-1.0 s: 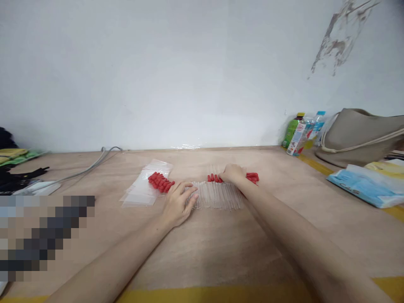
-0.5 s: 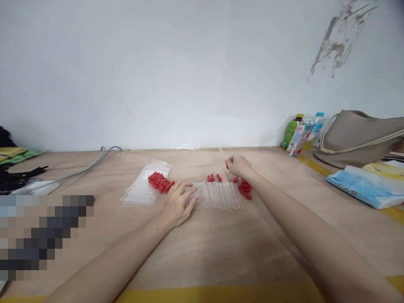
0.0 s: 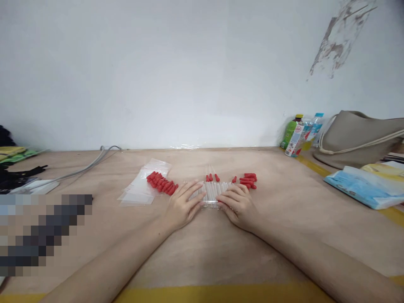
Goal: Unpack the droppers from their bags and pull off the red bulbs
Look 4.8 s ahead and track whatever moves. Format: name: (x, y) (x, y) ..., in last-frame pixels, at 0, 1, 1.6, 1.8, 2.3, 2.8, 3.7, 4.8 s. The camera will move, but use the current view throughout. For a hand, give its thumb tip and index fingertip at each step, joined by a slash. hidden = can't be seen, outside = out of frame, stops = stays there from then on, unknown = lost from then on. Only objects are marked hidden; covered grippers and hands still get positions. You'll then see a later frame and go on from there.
clear glass dropper tube: (211, 203) (210, 208) (195, 192) (201, 193) hidden hidden hidden hidden
red rubber bulb: hidden hidden (266, 171) (268, 172) (256, 175) hidden hidden hidden
glass dropper with red bulb: (215, 173) (215, 173) (215, 173) (215, 173) (215, 173) (215, 173) (217, 166) (210, 214)
left hand: (202, 204)/(207, 195) (204, 211)/(210, 208) (196, 185)/(199, 186) (201, 186)/(204, 187) (215, 199)/(215, 192) (195, 204)/(200, 197) (191, 200)/(189, 181) (206, 216)/(211, 214)
right hand: (221, 204)/(216, 201) (220, 209)/(214, 207) (257, 169)/(259, 169) (259, 169)/(262, 171) (256, 172)/(254, 170) (257, 170)/(258, 174) (218, 167)/(220, 170) (216, 217)/(210, 213)

